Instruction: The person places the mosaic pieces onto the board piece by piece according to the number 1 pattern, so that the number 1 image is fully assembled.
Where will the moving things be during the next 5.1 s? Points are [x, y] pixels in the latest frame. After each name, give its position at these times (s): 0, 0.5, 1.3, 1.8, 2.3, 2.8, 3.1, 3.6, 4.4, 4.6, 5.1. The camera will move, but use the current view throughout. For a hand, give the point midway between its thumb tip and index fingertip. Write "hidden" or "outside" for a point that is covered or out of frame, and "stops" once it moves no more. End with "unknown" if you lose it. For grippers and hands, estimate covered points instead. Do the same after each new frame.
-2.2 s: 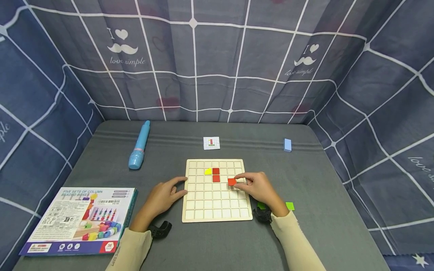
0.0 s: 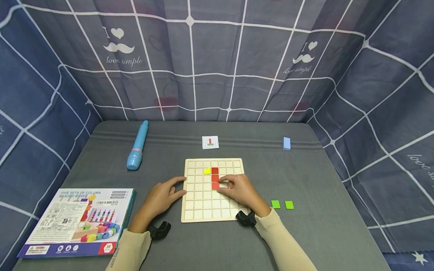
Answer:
green square mosaic piece: [289, 205] [289, 205] [289, 205] [289, 205] [289, 205] [290, 204] [289, 205] [289, 204] [281, 194] [274, 189] [261, 183]
right hand: [215, 188] [216, 188] [230, 194] [264, 199] [282, 206] [288, 209] [289, 207] [289, 207] [280, 196] [274, 192] [260, 187]

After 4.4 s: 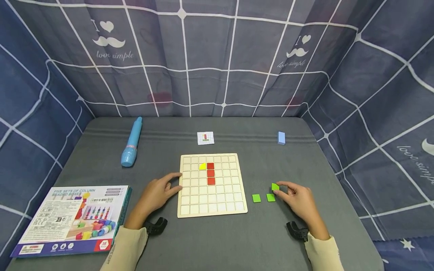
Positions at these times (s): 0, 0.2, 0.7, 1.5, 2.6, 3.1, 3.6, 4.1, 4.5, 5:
green square mosaic piece: [275, 187] [269, 183] [256, 177] [222, 181] [205, 190] stops
right hand: [275, 190] [269, 186] [256, 181] [220, 185] [202, 192] [200, 192] [201, 192] [202, 193] [212, 191] [238, 190]

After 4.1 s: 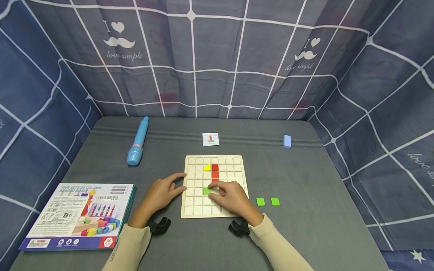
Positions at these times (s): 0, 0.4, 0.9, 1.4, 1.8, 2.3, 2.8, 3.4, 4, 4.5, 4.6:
green square mosaic piece: [275, 202] [275, 202] [275, 202] [275, 202] [275, 201] [275, 201] [275, 202] [274, 199] [266, 185] [247, 182] [244, 182]
right hand: [206, 194] [217, 192] [243, 193] [269, 202] [276, 203] [277, 205] [277, 205] [276, 203] [268, 189] [248, 185] [244, 185]

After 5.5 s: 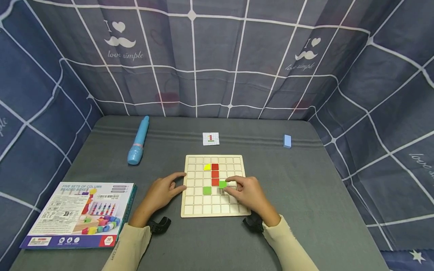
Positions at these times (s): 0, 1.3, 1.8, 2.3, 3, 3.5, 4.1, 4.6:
green square mosaic piece: [222, 184] [216, 190] stops
right hand: [223, 188] [215, 193] [218, 191] [244, 192] [265, 201] [263, 203] [263, 204] [260, 200]

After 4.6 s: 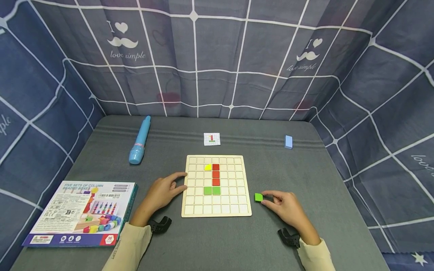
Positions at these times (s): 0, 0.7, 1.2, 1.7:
green square mosaic piece: [258, 197] [244, 195] [232, 191] [225, 190]
right hand: [260, 200] [246, 197] [233, 193] [226, 192]

